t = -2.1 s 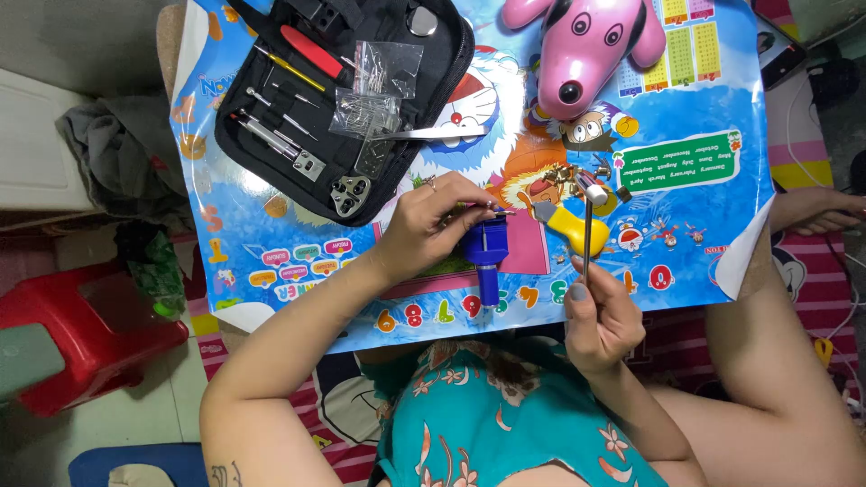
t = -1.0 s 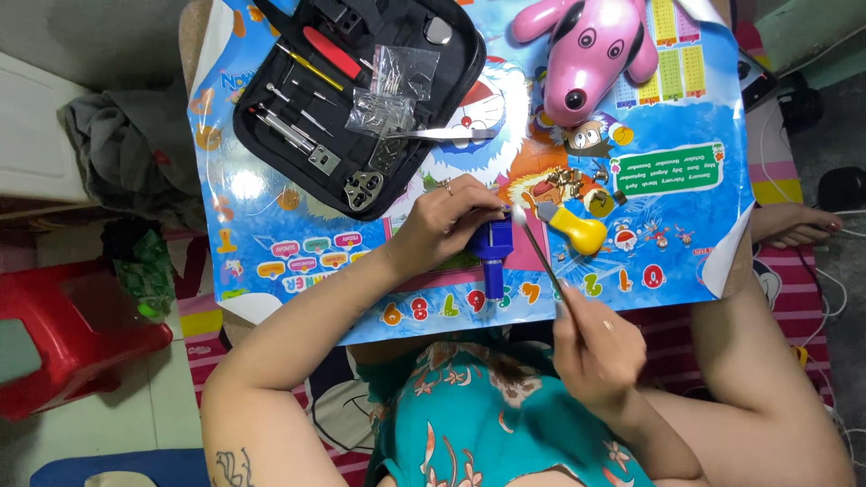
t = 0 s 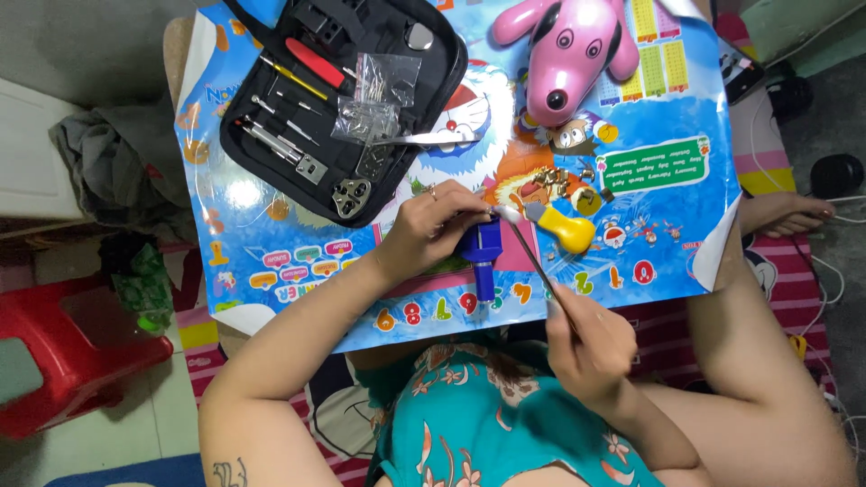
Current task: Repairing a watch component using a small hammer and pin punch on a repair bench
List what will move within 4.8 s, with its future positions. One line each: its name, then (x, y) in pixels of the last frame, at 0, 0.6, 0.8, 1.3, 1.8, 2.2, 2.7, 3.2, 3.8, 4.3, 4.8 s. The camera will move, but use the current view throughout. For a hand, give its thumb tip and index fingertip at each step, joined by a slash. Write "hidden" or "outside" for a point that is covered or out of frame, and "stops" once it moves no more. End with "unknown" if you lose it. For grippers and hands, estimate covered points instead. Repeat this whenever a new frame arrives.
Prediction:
small metal watchmaker's hammer: (529, 252) (514, 212) (511, 207) (511, 207) (511, 207) (518, 212) (515, 219) (517, 248) (527, 235) (503, 200) (503, 209)
blue watch link remover: (483, 252) (486, 252) (490, 253) (497, 251) (502, 252) (497, 252) (494, 246) (484, 249) (486, 245) (486, 243) (494, 237)
left hand: (482, 220)/(486, 210) (487, 210)/(488, 207) (487, 213)/(488, 209) (491, 211)/(491, 213) (496, 210)/(493, 212) (487, 216)/(486, 218) (476, 214)/(478, 212) (469, 214)/(471, 211) (474, 214)/(475, 210) (472, 207)/(466, 206) (475, 209)/(475, 208)
right hand: (554, 306)/(557, 286) (524, 246)/(534, 233) (500, 233)/(508, 207) (540, 219)/(546, 210) (524, 239)/(526, 223) (526, 239)/(533, 226) (528, 244)/(524, 227) (537, 279)/(523, 267) (535, 265)/(533, 246) (513, 222)/(519, 214) (499, 228)/(506, 207)

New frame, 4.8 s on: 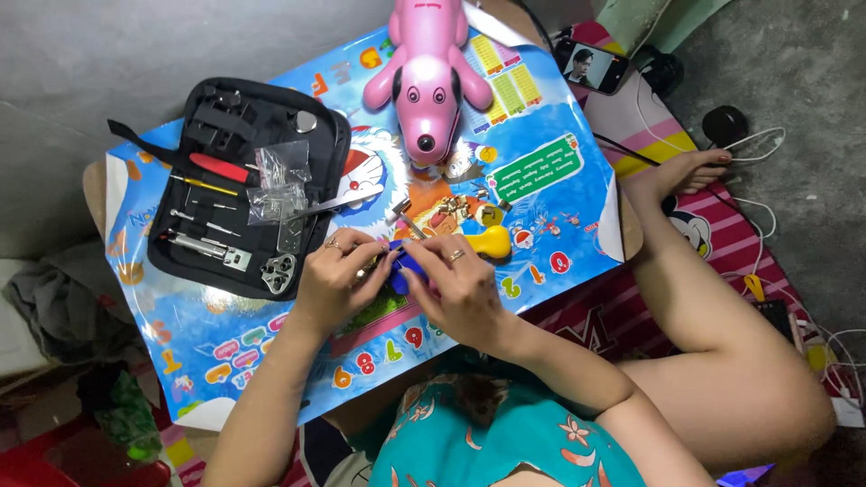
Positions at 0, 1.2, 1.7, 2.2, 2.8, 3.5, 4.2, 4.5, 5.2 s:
blue watch link remover: (407, 273) (405, 279) (408, 253) (431, 258) (469, 270) (525, 242) (413, 281) (409, 278) (404, 278)
metal wristwatch: (367, 268) hidden (374, 281) stops
short metal watch band piece: hidden (391, 255) (395, 225) (421, 231) (460, 241) (523, 213) (405, 254) (399, 252) (394, 254)
left hand: (387, 253)/(386, 253) (381, 254)/(373, 263) (360, 242)/(365, 236) (389, 252)/(377, 238) (386, 227)/(373, 228) (448, 197)/(451, 188) (378, 249)/(372, 245) (394, 272)/(380, 248) (393, 272)/(381, 249)
right hand: (405, 265)/(404, 246) (422, 299)/(422, 291) (408, 282)/(431, 276) (430, 286)/(452, 278) (466, 297)/(488, 291) (521, 265)/(542, 270) (413, 306)/(438, 306) (423, 261)/(424, 251) (412, 246)/(407, 247)

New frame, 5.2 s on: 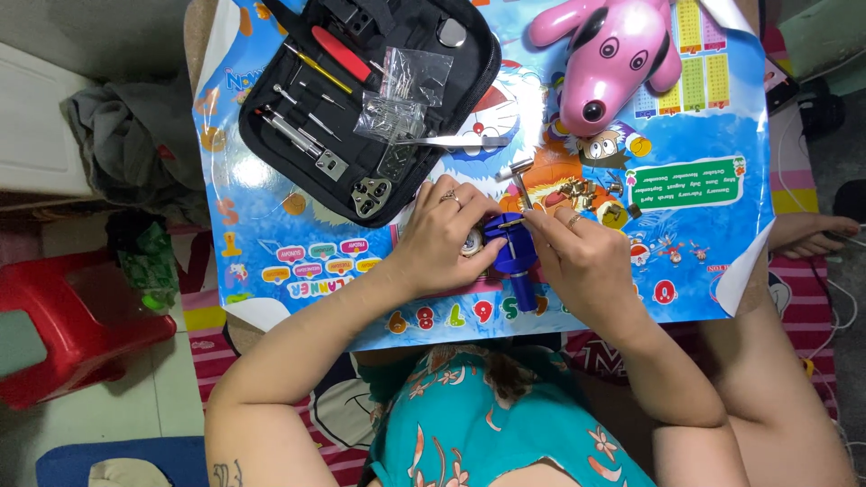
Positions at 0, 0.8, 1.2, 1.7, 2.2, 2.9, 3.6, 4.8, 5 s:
small metal watchmaker's hammer: (528, 204) (528, 204) (528, 204) (528, 204) (528, 204) (528, 204) hidden (564, 281) (542, 263)
blue watch link remover: (514, 253) (513, 255) (516, 256) (515, 258) (513, 259) (512, 263) (515, 268) stops
left hand: (502, 242)/(501, 213) (502, 234)/(500, 211) (499, 233)/(494, 226) (499, 229)/(496, 226) (498, 229)/(496, 226) (508, 225)/(505, 200) (515, 229)/(522, 224) (508, 230)/(517, 234) (512, 231)/(519, 232)
right hand: (533, 222)/(526, 220) (533, 223)/(529, 208) (544, 221)/(528, 198) (525, 218)/(512, 209) (521, 218)/(512, 214) (516, 219)/(512, 211) (575, 292)/(577, 287) (595, 352)/(589, 327) (580, 335)/(568, 315)

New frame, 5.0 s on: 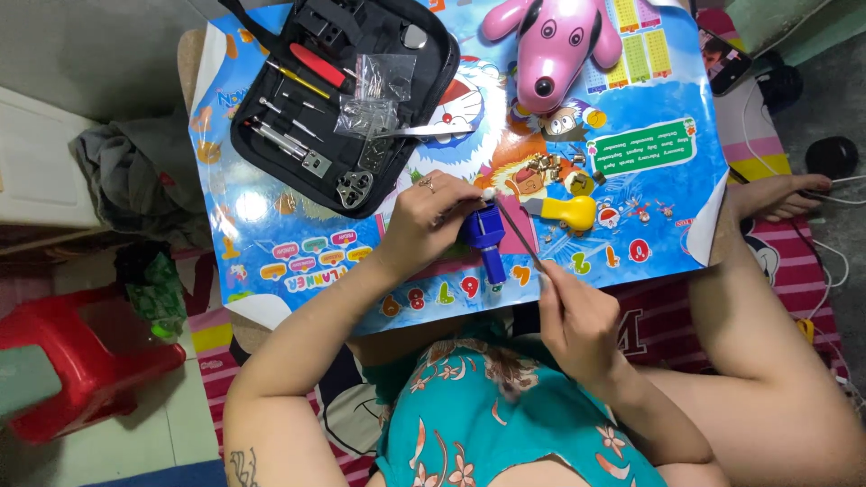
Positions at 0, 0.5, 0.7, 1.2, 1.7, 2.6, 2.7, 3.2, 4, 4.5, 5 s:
small metal watchmaker's hammer: (517, 234) (516, 239) (515, 238) (513, 236) (540, 223) (513, 241) (531, 262) (534, 263) (514, 200) (508, 208) (508, 208)
left hand: (480, 200)/(486, 200) (480, 200)/(488, 198) (479, 200)/(489, 199) (478, 198)/(485, 199) (478, 197)/(481, 196) (478, 201)/(485, 201) (475, 206)/(483, 198) (478, 199)/(483, 201) (490, 199)/(490, 194) (489, 197)/(488, 196) (459, 175)/(455, 176)
right hand: (552, 287)/(539, 270) (547, 286)/(529, 272) (547, 283)/(523, 270) (545, 283)/(528, 273) (571, 274)/(546, 265) (546, 286)/(527, 276) (560, 316)/(546, 290) (564, 312)/(546, 296) (525, 230)/(527, 224) (509, 215)/(507, 200) (488, 199)/(484, 201)

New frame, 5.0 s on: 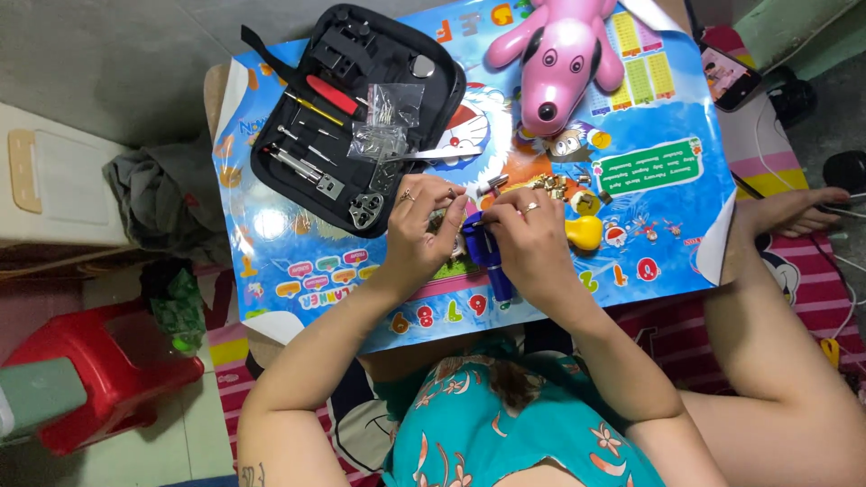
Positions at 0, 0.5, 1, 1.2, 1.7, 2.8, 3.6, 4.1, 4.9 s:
blue watch link remover: (486, 252) (486, 249) (486, 248) (487, 249) (550, 221) (648, 219) (582, 234) (487, 247) (486, 248)
metal wristwatch: (440, 226) (449, 246) stops
left hand: (464, 195)/(460, 197) (450, 193)/(439, 162) (469, 217)/(457, 218) (471, 217)/(453, 223) (469, 222)/(459, 217) (560, 181)/(543, 185) (521, 166)/(520, 166) (437, 166)/(454, 168) (453, 187)/(442, 179)
right hand: (494, 217)/(489, 219) (525, 207)/(511, 198) (476, 281)/(507, 271) (482, 273)/(506, 271) (546, 248)/(566, 249) (639, 244)/(659, 249) (581, 260)/(599, 260) (515, 255)/(529, 250) (485, 206)/(473, 206)

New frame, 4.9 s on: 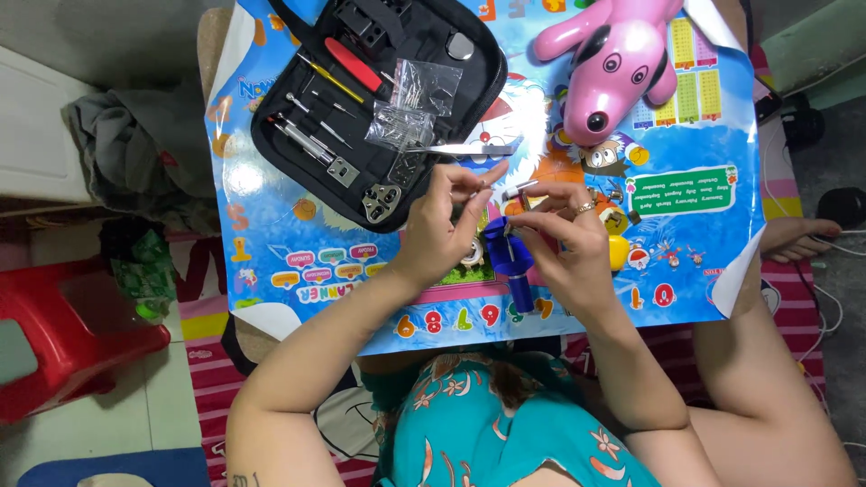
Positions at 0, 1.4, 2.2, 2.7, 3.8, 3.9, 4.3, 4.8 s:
small metal watchmaker's hammer: (526, 207) (526, 207) (526, 207) (532, 235) (548, 264) (573, 275) (551, 259) (549, 262)
metal wristwatch: (471, 252) (471, 232) hidden hidden hidden hidden hidden hidden
left hand: (491, 196)/(480, 185) (520, 218)/(526, 206) (512, 229)/(537, 213) (507, 232)/(528, 219) (508, 239)/(524, 223) stops
right hand: (522, 220)/(511, 219) (527, 228)/(521, 217) (530, 229)/(523, 219) (541, 293)/(553, 266) (583, 328)/(575, 307) (606, 350)/(594, 322) (585, 326)/(573, 302) (584, 328)/(573, 308)

